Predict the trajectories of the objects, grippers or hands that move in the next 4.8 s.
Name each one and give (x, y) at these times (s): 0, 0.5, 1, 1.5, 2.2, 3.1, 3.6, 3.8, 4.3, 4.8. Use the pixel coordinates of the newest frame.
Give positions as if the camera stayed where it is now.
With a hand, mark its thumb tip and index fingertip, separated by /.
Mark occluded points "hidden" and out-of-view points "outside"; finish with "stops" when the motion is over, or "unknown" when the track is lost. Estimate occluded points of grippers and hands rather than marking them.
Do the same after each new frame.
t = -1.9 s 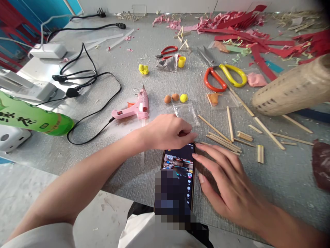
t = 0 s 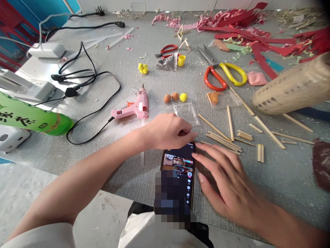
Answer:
right hand: (202, 174)/(193, 155) (202, 174)/(194, 155) (202, 174)/(193, 155) (202, 174)/(194, 155) (213, 195)/(190, 190) (203, 197)/(183, 181) (205, 198)/(185, 182) (203, 202)/(184, 183) (195, 203)/(176, 182) (201, 183)/(189, 158)

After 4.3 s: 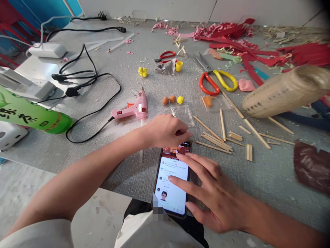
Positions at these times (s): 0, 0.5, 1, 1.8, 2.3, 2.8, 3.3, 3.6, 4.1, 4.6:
left hand: (190, 134)/(174, 138) (194, 134)/(174, 138) (193, 134)/(173, 136) (193, 147)/(172, 133) (195, 144)/(172, 133) (196, 147)/(171, 132) (195, 149)/(171, 132) (194, 147)/(172, 133) (194, 153)/(171, 133) (194, 155)/(171, 133)
right hand: (190, 198)/(173, 178) (196, 179)/(185, 156) (199, 175)/(191, 154) (200, 177)/(192, 155) (202, 176)/(194, 157) (205, 178)/(196, 163) (200, 182)/(186, 173) (198, 179)/(191, 158) (199, 182)/(185, 173) (198, 183)/(184, 172)

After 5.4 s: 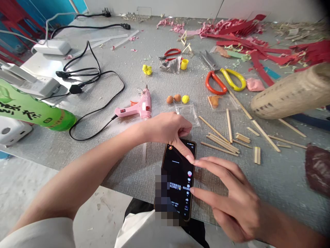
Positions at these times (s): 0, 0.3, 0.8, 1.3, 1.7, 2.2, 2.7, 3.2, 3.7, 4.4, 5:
left hand: (195, 161)/(175, 134) (196, 161)/(176, 135) (199, 160)/(176, 135) (197, 158)/(176, 135) (200, 152)/(176, 135) (206, 143)/(180, 137) (206, 141)/(180, 138) stops
right hand: (219, 201)/(195, 192) (219, 201)/(195, 192) (218, 202)/(195, 191) (218, 200)/(196, 186) (214, 196)/(195, 181) (212, 195)/(193, 182) (210, 196)/(187, 184) (209, 189)/(188, 176) stops

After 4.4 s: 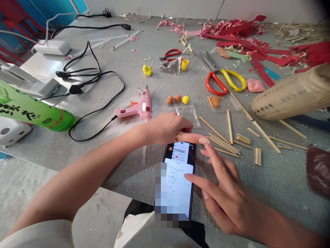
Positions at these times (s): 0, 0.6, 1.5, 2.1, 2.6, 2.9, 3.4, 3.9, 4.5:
right hand: (208, 190)/(189, 176) (209, 190)/(189, 177) (213, 193)/(193, 180) (213, 190)/(193, 178) (211, 191)/(192, 178) (211, 189)/(192, 175) (209, 184)/(192, 170) (208, 184)/(194, 164) (207, 184)/(193, 165)

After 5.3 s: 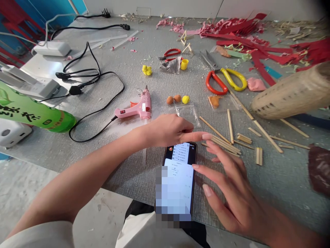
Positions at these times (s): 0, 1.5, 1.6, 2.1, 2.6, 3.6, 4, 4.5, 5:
right hand: (209, 187)/(196, 168) (208, 186)/(194, 171) (208, 186)/(194, 171) (201, 192)/(185, 177) (197, 200)/(179, 187) (195, 195)/(179, 176) (193, 198)/(178, 175) (198, 206)/(180, 187) (197, 210)/(178, 193)

